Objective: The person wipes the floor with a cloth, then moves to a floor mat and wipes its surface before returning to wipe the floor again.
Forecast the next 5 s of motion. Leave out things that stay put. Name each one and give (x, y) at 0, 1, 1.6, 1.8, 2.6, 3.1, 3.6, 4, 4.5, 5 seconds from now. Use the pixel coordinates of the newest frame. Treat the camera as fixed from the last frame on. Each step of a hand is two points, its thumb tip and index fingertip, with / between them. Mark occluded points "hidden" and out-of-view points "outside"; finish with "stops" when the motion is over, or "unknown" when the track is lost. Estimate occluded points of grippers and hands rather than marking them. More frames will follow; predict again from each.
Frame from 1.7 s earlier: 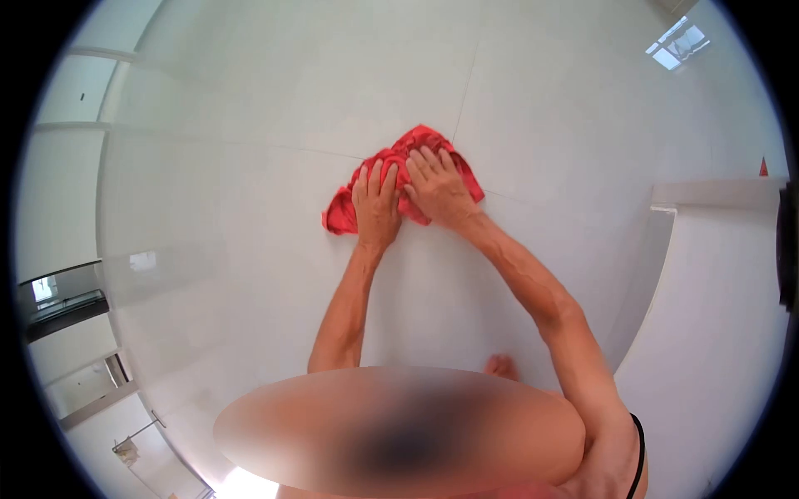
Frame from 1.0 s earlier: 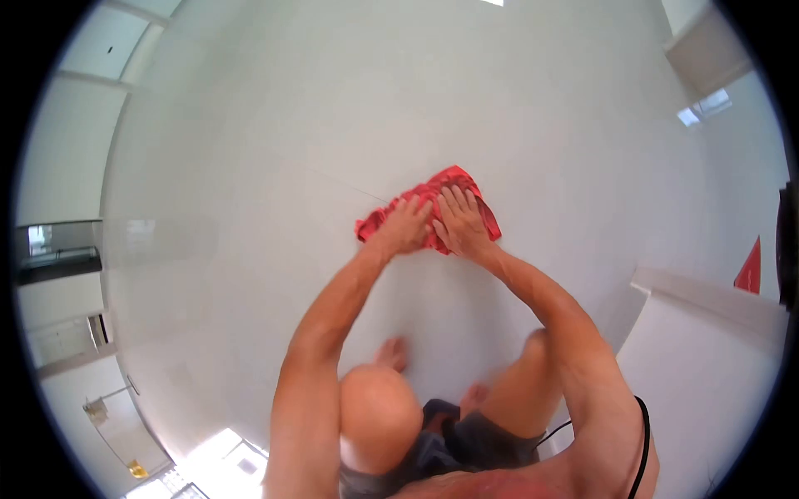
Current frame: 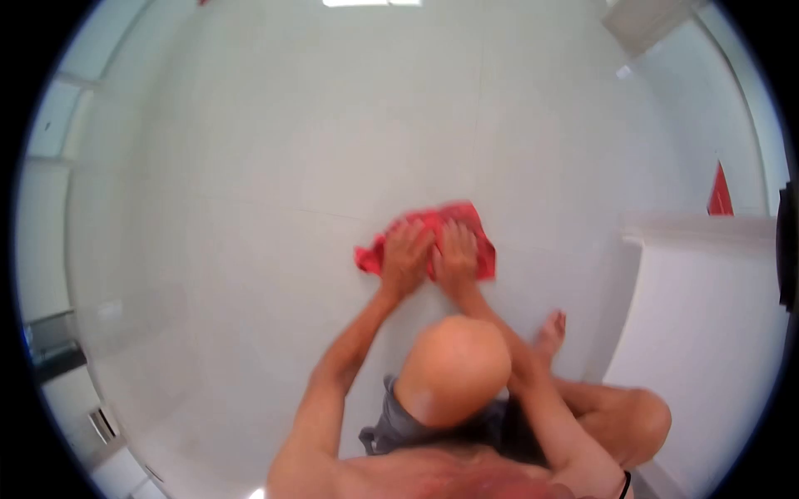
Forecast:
red cloth: (431, 240) (440, 238) (441, 238) (440, 237) (441, 239) (439, 224) (455, 210) (472, 179) (457, 87) (417, 109)
left hand: (427, 255)/(433, 238) (437, 245)/(438, 226) (437, 246)/(437, 226) (437, 245)/(437, 226) (436, 245)/(438, 226) (429, 236)/(435, 215) (445, 222)/(450, 196) (471, 186)/(478, 162) (448, 89)/(453, 72) (413, 117)/(415, 97)

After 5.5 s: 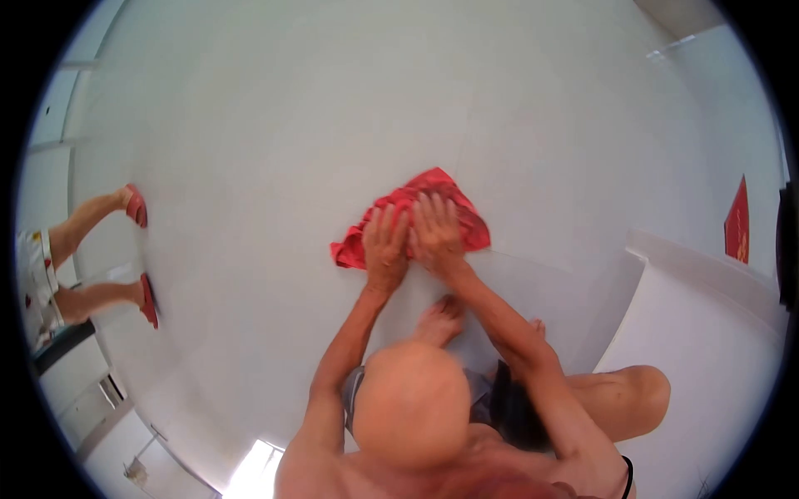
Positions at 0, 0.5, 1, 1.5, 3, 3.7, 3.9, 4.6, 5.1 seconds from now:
red cloth: (415, 220) (411, 162) (431, 173) (494, 242) (549, 309) (550, 304) (526, 339) (476, 325) (478, 328)
left hand: (401, 231)/(402, 208) (406, 172)/(407, 148) (419, 181)/(435, 159) (489, 252)/(511, 240) (549, 319)/(565, 306) (544, 314)/(559, 301) (517, 341)/(530, 330) (457, 325)/(475, 312) (460, 326)/(477, 313)
right hand: (412, 224)/(416, 198) (414, 170)/(425, 145) (435, 182)/(454, 163) (506, 258)/(526, 248) (557, 314)/(573, 304) (556, 307)/(571, 296) (524, 341)/(542, 329) (517, 338)/(524, 325) (562, 296)/(565, 303)

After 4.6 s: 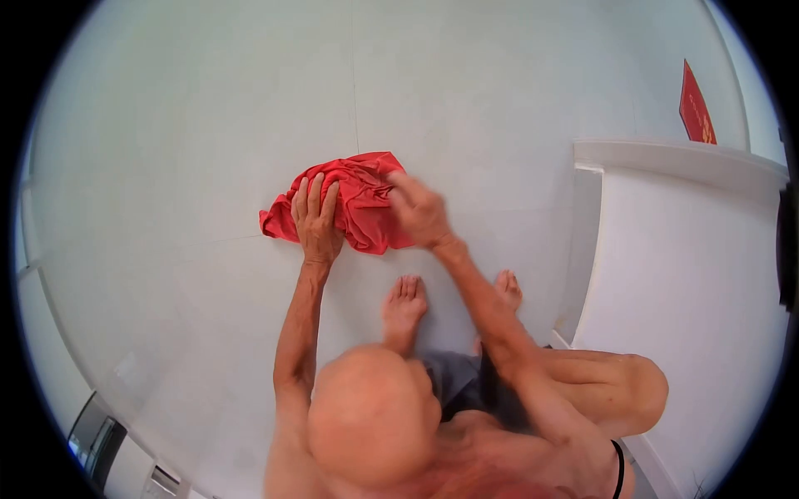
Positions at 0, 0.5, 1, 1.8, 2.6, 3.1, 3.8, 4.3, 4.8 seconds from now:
right hand: (393, 193)/(396, 176) (447, 139)/(454, 145) stops

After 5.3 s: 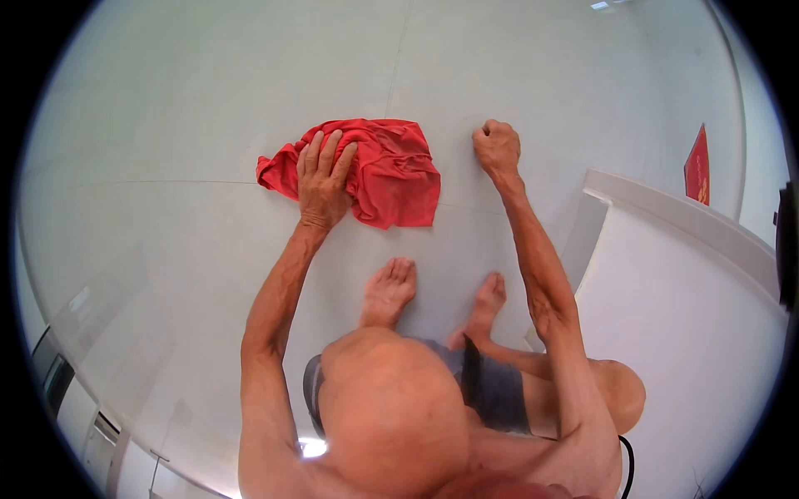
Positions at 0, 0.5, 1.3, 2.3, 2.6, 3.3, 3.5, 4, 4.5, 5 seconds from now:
red cloth: (362, 170) (360, 170) (359, 170) (359, 171) (360, 169) (340, 118) (348, 77) (312, 153) (194, 210) (318, 87)
left hand: (341, 176)/(354, 142) (341, 175)/(354, 141) (339, 175)/(353, 143) (341, 175)/(353, 143) (344, 171)/(354, 140) (352, 115)/(357, 92) (360, 77)/(366, 57) (313, 158)/(313, 135) (189, 213)/(176, 205) (330, 90)/(318, 68)
right hand: (479, 131)/(484, 141) (481, 131)/(486, 142) (477, 131)/(481, 141) (478, 132)/(482, 141) (463, 143)/(467, 145) (384, 116)/(389, 121) (396, 78)/(404, 81) (349, 145)/(360, 129) (195, 214)/(199, 187) (338, 89)/(353, 77)

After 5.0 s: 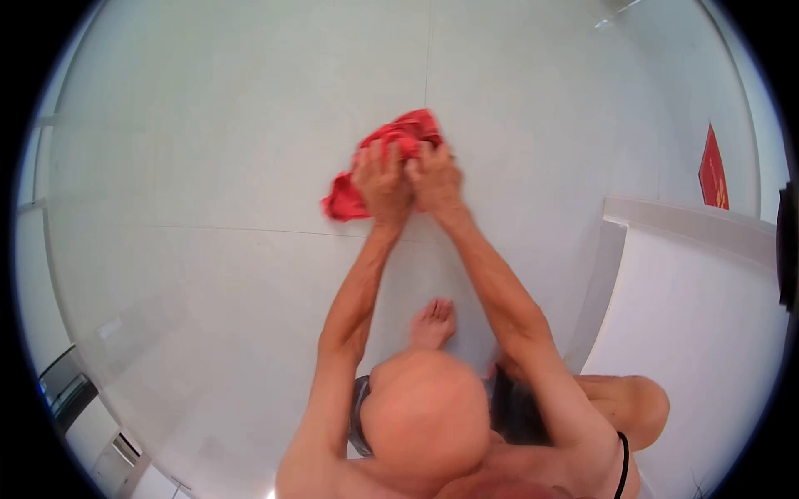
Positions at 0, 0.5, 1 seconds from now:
red cloth: (388, 162) (461, 189) (301, 227)
left hand: (400, 165)/(389, 144) (469, 196)/(474, 175) (314, 239)/(302, 220)
right hand: (407, 164)/(419, 152) (487, 194)/(502, 186) (321, 228)/(330, 203)

